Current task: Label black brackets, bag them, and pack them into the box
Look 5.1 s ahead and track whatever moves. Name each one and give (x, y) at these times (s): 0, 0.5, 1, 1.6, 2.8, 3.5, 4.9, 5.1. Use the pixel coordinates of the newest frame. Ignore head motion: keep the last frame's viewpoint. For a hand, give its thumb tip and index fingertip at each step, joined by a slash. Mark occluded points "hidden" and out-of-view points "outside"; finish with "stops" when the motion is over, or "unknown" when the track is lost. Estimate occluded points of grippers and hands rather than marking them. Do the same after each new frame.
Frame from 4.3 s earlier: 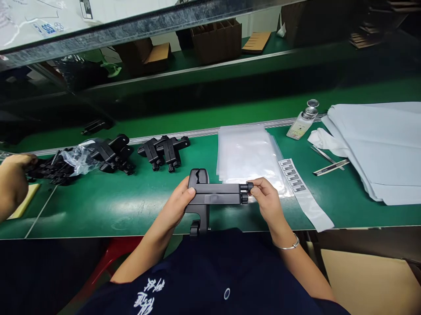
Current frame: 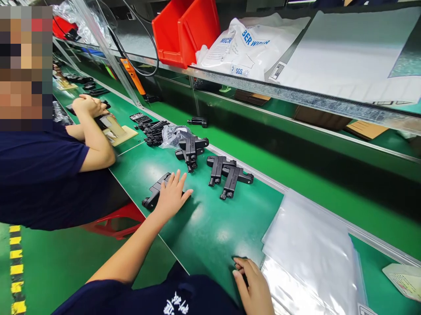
black T-shaped bracket with knobs: (160, 192) (175, 189) (176, 196) (250, 207) (261, 221) (258, 219) stops
left hand: (188, 187)/(184, 173) (173, 178)/(171, 167) (170, 201)/(168, 181) (240, 211)/(237, 183) (248, 213)/(253, 200) (247, 209)/(252, 199) (251, 208)/(251, 202) (249, 205)/(251, 200)
right hand: (236, 269)/(232, 261) (237, 270)/(233, 263) (231, 266)/(230, 259) (266, 222)/(266, 210) (300, 243)/(291, 237) (292, 242)/(290, 231) (298, 236)/(288, 244) (292, 235)/(285, 234)

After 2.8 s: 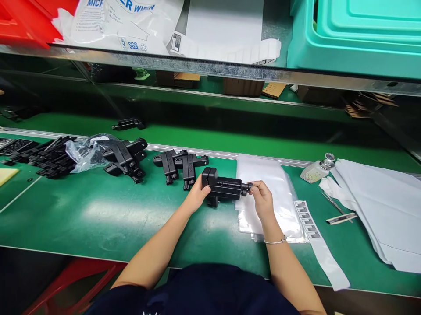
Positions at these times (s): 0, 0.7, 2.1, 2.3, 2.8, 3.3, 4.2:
black T-shaped bracket with knobs: (222, 186) (219, 186) (221, 188) (220, 187) (221, 187) (218, 185) (153, 206)
left hand: (209, 187)/(213, 175) (208, 184)/(211, 174) (212, 182)/(212, 177) (210, 180)/(211, 176) (211, 182)/(211, 176) (207, 181)/(208, 174) (144, 197)/(151, 195)
right hand: (252, 185)/(248, 186) (247, 188)/(245, 182) (250, 182)/(248, 192) (247, 184)/(244, 186) (247, 184)/(249, 192) (252, 182)/(248, 181) (226, 195)/(226, 195)

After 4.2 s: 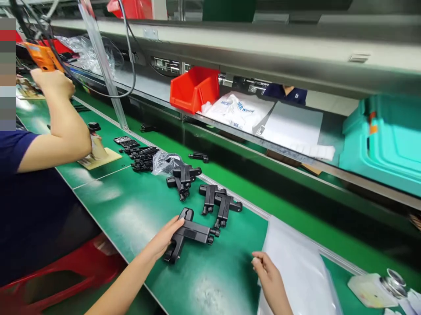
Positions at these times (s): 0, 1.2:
black T-shaped bracket with knobs: (189, 232) (257, 234)
left hand: (185, 219)/(185, 219) (225, 224)/(230, 211)
right hand: (253, 260)/(250, 259) (256, 242)/(252, 241)

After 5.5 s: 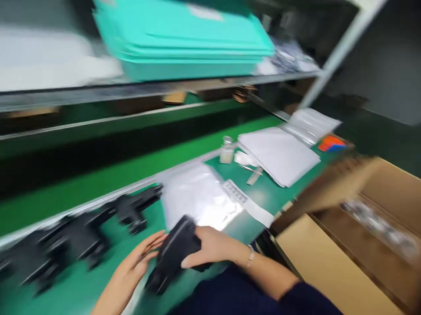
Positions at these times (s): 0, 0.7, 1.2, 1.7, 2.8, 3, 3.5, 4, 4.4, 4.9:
black T-shaped bracket with knobs: (175, 254) (171, 227) (177, 239) (164, 241) (147, 253) (146, 253) (147, 254) (146, 254) (149, 257) (146, 260)
right hand: (178, 274)/(182, 248) (182, 245)/(181, 219) (186, 225)/(187, 247) (182, 239)/(178, 223) (180, 225)/(180, 224) (180, 224)/(180, 221) (183, 219)/(190, 231) (183, 227)/(182, 222) stops

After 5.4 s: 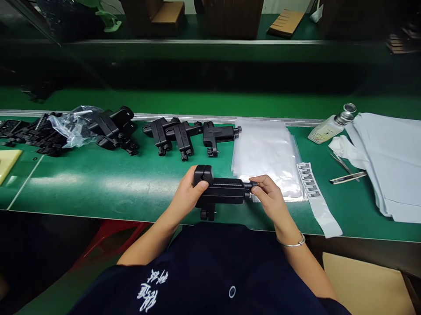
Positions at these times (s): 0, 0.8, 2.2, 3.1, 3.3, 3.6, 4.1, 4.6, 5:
black T-shaped bracket with knobs: (216, 190) (208, 188) (232, 180) (225, 182) (225, 183) (224, 183) (238, 184) (237, 188) (230, 190)
left hand: (208, 179)/(208, 174) (198, 173)/(202, 173) (224, 167)/(227, 164) (213, 178)/(213, 168) (212, 178)/(213, 169) (210, 178)/(214, 168) (217, 196)/(221, 172) (216, 195)/(223, 177) (215, 199)/(212, 178)
right hand: (250, 186)/(249, 181) (248, 169)/(244, 167) (250, 189)/(249, 178) (257, 183)/(254, 179) (259, 181)/(256, 181) (258, 183)/(254, 181) (252, 197)/(256, 176) (255, 195)/(255, 180) (253, 198)/(248, 180)

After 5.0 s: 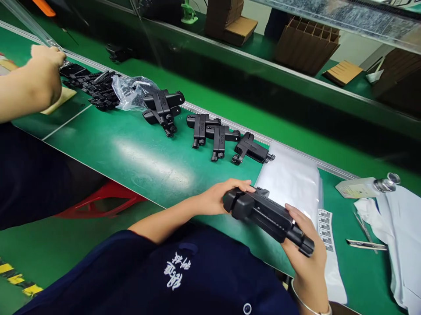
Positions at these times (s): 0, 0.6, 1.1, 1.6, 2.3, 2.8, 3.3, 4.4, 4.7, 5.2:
black T-shaped bracket with knobs: (261, 214) (267, 215) (264, 217) (266, 219) (265, 212) (274, 219) (262, 214) (258, 208) (256, 206) (252, 205)
left hand: (242, 215)/(247, 194) (247, 223)/(257, 200) (244, 220)/(253, 204) (243, 221)/(254, 195) (250, 223)/(255, 191) (248, 224)/(257, 193) (251, 234)/(262, 200) (258, 210)/(253, 185) (256, 202)/(252, 183) (250, 189)/(246, 183)
right hand: (279, 231)/(287, 213) (270, 222)/(282, 204) (272, 223)/(284, 206) (279, 234)/(291, 217) (274, 224)/(283, 206) (281, 230)/(295, 214) (270, 225)/(272, 202) (292, 218)/(283, 216) (288, 222)/(283, 213) (284, 221)/(281, 212)

